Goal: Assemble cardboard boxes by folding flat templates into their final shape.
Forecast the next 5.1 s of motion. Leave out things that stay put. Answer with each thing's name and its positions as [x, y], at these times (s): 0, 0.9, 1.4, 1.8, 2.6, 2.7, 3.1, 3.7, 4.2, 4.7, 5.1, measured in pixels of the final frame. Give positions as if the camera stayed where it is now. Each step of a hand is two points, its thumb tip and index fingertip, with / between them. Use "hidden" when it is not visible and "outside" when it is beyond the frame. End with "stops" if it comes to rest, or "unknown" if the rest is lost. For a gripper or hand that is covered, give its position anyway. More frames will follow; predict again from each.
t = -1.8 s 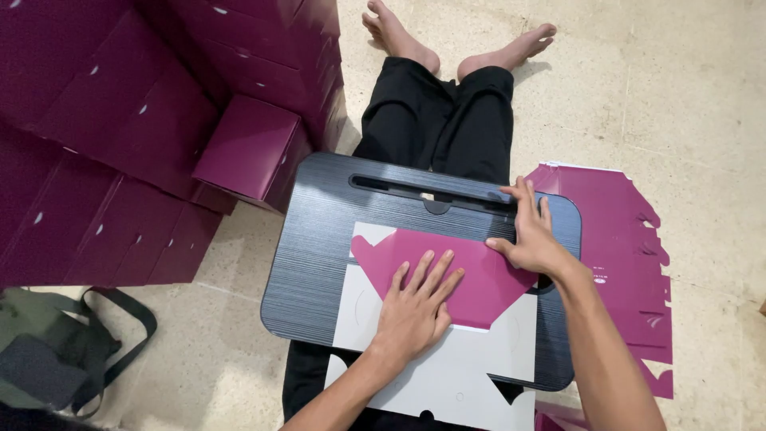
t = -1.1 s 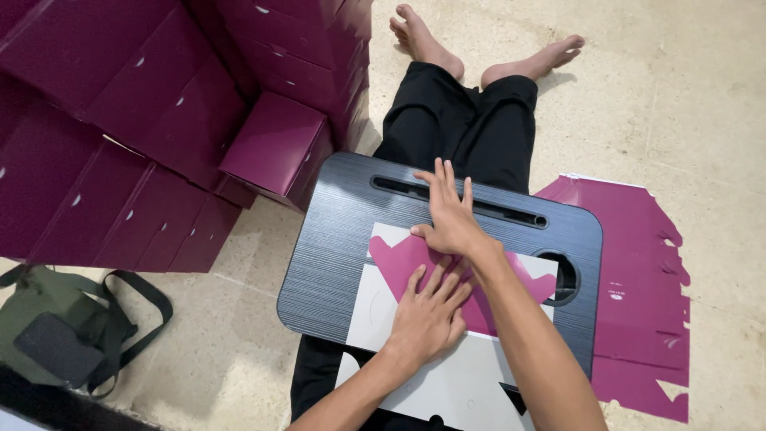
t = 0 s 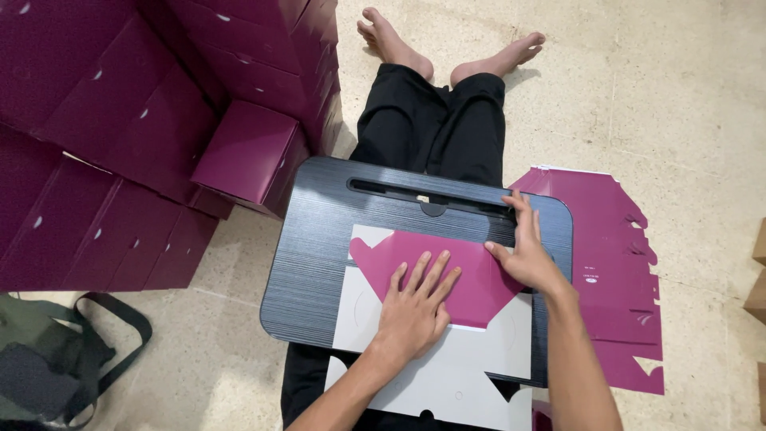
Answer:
magenta and white cardboard box template: [434, 314] [436, 318] [440, 308] [434, 295] [430, 287] stops
left hand: [441, 303]/[459, 266] [384, 313]/[375, 282] [382, 308]/[372, 268] [422, 256]/[423, 230] [468, 310]/[474, 275] [467, 309]/[475, 275] [470, 311]/[481, 276] [463, 299]/[467, 254] [462, 293]/[463, 255] [460, 292]/[466, 260] [457, 291]/[466, 260]
right hand: [487, 242]/[499, 201] [499, 342]/[502, 313] [507, 344]/[542, 303] [463, 325]/[467, 292] [500, 316]/[499, 299] [515, 311]/[522, 292] [524, 300]/[526, 282] [466, 303]/[476, 265] [471, 311]/[474, 279] [482, 283]/[519, 240] [479, 292]/[542, 242]

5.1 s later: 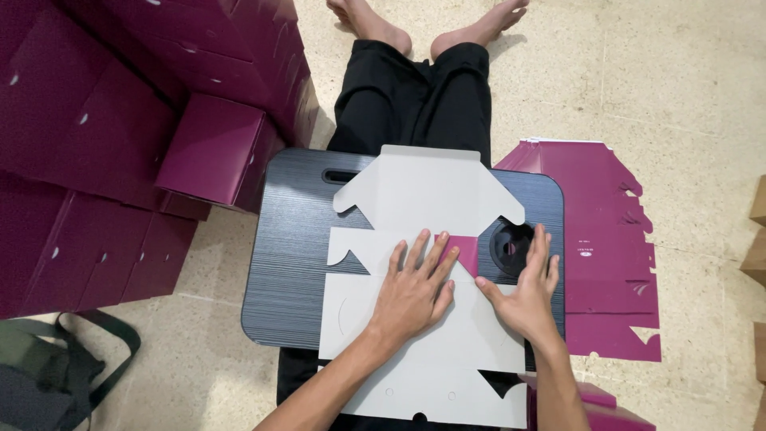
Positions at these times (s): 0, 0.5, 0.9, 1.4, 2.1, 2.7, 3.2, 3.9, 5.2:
right hand: [474, 283]/[538, 227] [476, 283]/[534, 226] [474, 280]/[528, 224] [474, 280]/[531, 218] [476, 252]/[539, 196] [475, 260]/[525, 201] [474, 265]/[525, 212] [475, 276]/[508, 223] [477, 281]/[511, 234]

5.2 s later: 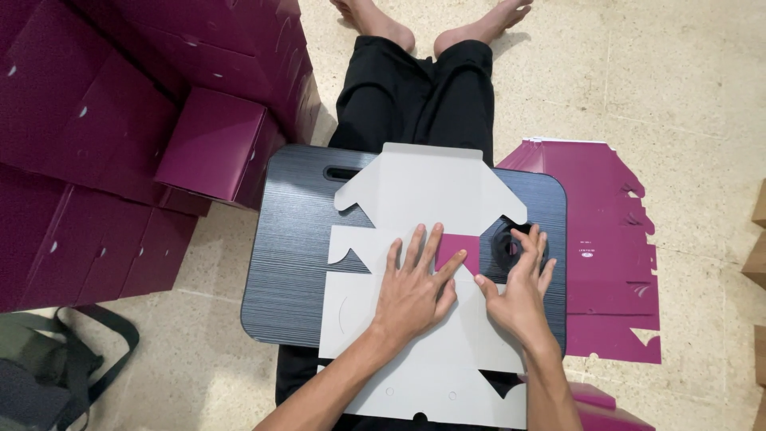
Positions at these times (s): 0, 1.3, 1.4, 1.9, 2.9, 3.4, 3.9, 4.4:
left hand: [452, 282]/[466, 253] [357, 281]/[323, 238] [358, 279]/[307, 236] [383, 273]/[348, 223] [379, 268]/[387, 244] [380, 256]/[386, 243] [377, 263]/[364, 249] [383, 244]/[364, 243]
right hand: [477, 281]/[512, 234] [428, 305]/[444, 264] [427, 303]/[448, 260] [427, 302]/[446, 264] [415, 271]/[410, 236] stops

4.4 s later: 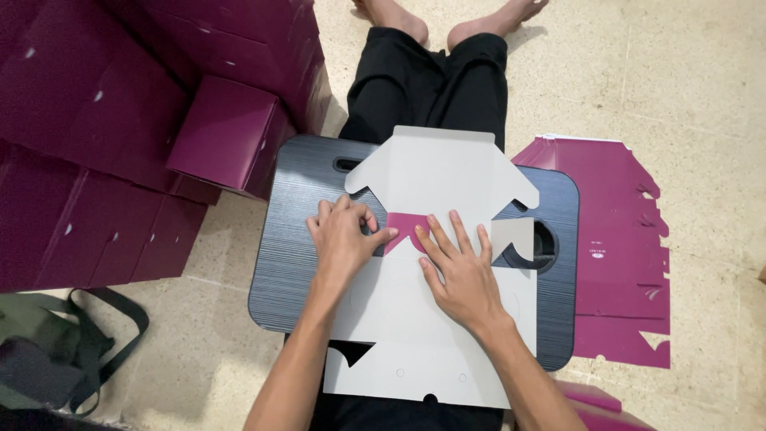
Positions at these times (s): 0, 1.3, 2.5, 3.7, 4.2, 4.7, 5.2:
left hand: [392, 236]/[372, 235] [393, 224]/[373, 233] [389, 209]/[369, 228] [380, 258]/[369, 230] [393, 216]/[373, 223] [394, 252]/[375, 233] [389, 262]/[375, 232]

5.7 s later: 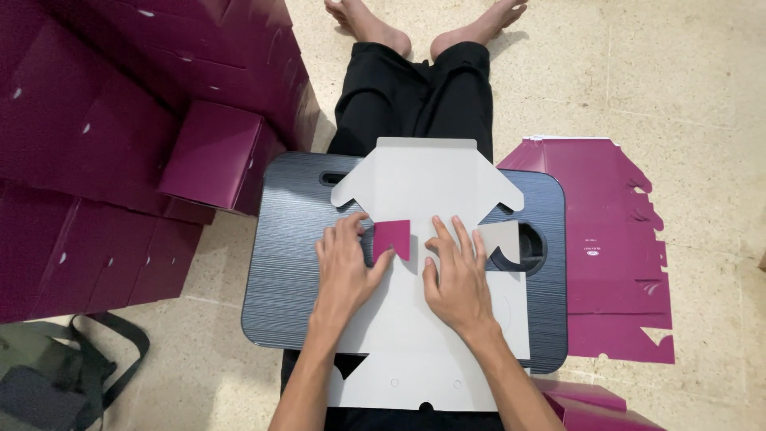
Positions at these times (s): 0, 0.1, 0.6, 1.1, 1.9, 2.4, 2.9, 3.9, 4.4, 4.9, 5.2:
left hand: [390, 257]/[365, 217] [381, 252]/[353, 218] [363, 242]/[332, 222] [395, 271]/[374, 241] [480, 357]/[475, 319] [478, 354]/[479, 321] [461, 346]/[459, 290] [460, 318]/[465, 280] [467, 325]/[460, 276] stops
right hand: [429, 259]/[427, 249] [429, 258]/[431, 245] [429, 257]/[431, 241] [423, 249]/[427, 232] [529, 328]/[530, 311] [536, 335]/[537, 318] [465, 362]/[474, 320] [483, 329]/[528, 282] [476, 337]/[524, 279] [472, 333]/[522, 280] [472, 319]/[530, 273]

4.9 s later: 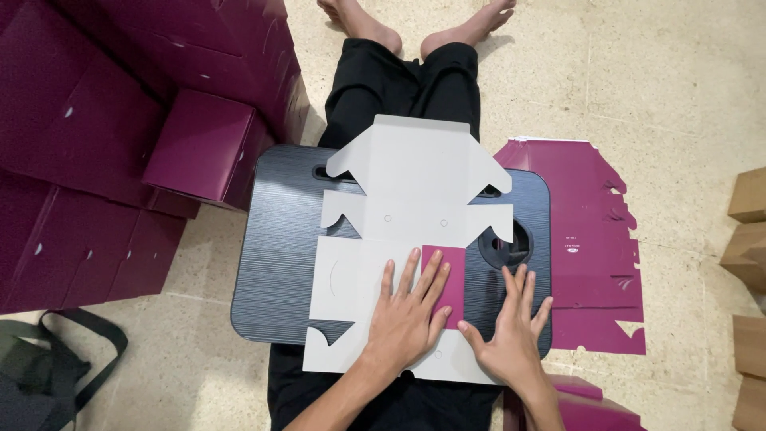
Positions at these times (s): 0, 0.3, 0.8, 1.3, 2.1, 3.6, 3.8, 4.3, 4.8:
right hand: [458, 320]/[506, 268] [457, 306]/[514, 262] [461, 267]/[524, 231] [460, 247]/[524, 213] [459, 305]/[503, 254] [464, 312]/[513, 267] [462, 292]/[520, 250] [467, 246]/[518, 204] [471, 305]/[514, 253]

